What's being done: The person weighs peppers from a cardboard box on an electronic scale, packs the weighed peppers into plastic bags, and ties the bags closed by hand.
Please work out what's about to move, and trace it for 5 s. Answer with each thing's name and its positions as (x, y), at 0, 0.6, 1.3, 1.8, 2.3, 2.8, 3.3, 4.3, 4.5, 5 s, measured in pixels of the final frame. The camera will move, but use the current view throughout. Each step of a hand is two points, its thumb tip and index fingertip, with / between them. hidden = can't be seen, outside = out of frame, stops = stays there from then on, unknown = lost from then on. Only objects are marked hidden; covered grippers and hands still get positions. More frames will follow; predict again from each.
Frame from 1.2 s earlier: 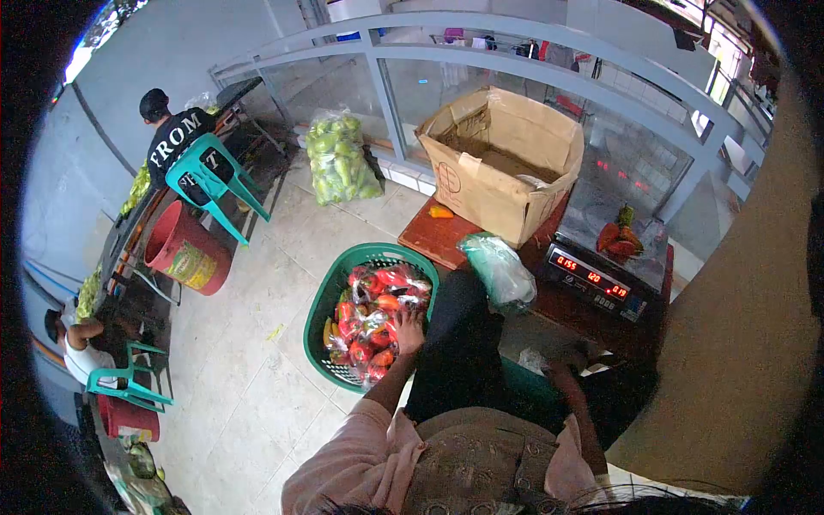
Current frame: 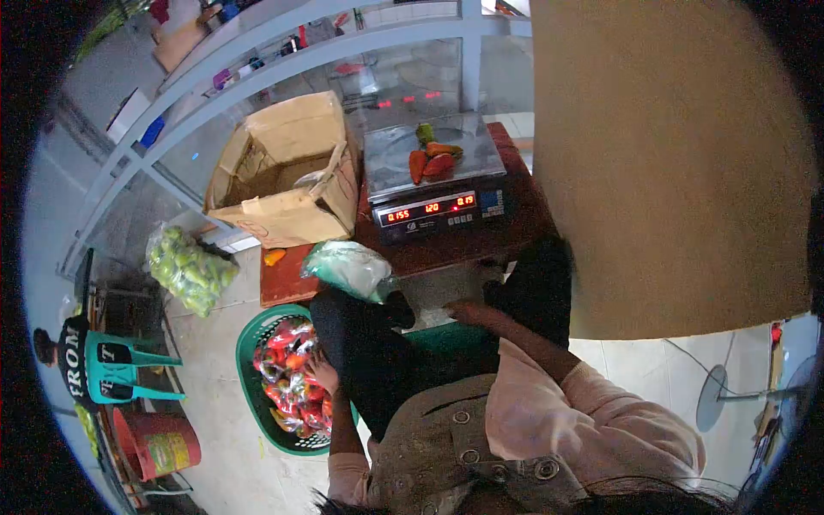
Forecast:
left hand: (322, 360)/(318, 350) (323, 358)/(317, 348) (325, 358)/(319, 350) (325, 359)/(320, 348) (325, 358)/(319, 348) (318, 355)/(312, 348) (441, 322)/(427, 298) (413, 312)/(417, 302) (414, 311)/(417, 300) (419, 312)/(413, 306)
right hand: (450, 317)/(443, 308) (448, 315)/(444, 311) (449, 316)/(443, 307) (450, 316)/(445, 310) (451, 314)/(446, 306) (450, 309)/(447, 301) (445, 304)/(440, 297) (448, 303)/(442, 291) (449, 302)/(443, 290) (451, 291)/(444, 286)

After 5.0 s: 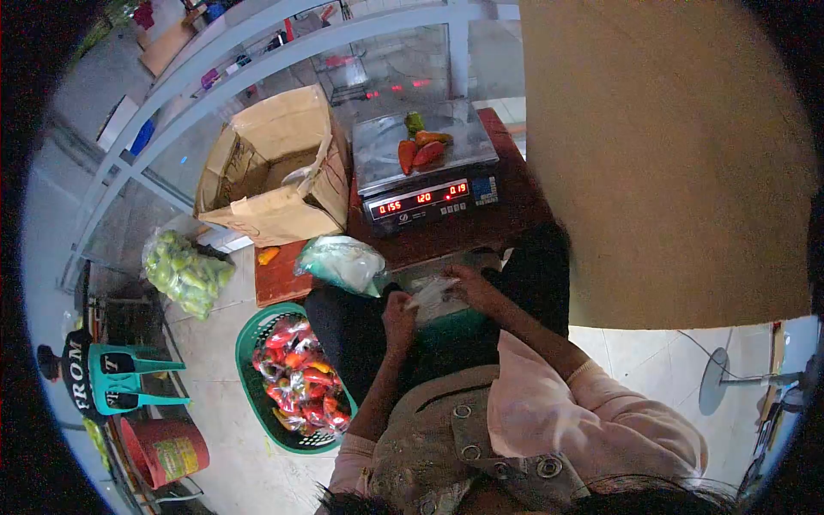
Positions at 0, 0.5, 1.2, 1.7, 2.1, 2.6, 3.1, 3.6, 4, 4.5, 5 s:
small clear plastic bag: (431, 295) (426, 299) (438, 294) (450, 298) (449, 296) (450, 301) (447, 296) (450, 294) (445, 296) (449, 295) (442, 294)
left hand: (415, 305)/(408, 299) (419, 296)/(414, 290) (412, 300)/(406, 290) (447, 309)/(447, 298) (443, 313)/(438, 297) (433, 311)/(431, 295) (441, 301)/(444, 291) (431, 301)/(426, 292) (418, 305)/(416, 293) (417, 306)/(409, 289) (410, 300)/(400, 284)
right hand: (446, 283)/(439, 278) (433, 302)/(431, 283) (461, 287)/(452, 266) (463, 282)/(459, 270) (463, 280)/(459, 270) (460, 290)/(457, 279) (466, 291)/(464, 280) (468, 281)/(462, 272) (467, 287)/(458, 273) (467, 279)/(462, 269) (472, 276)/(470, 271)

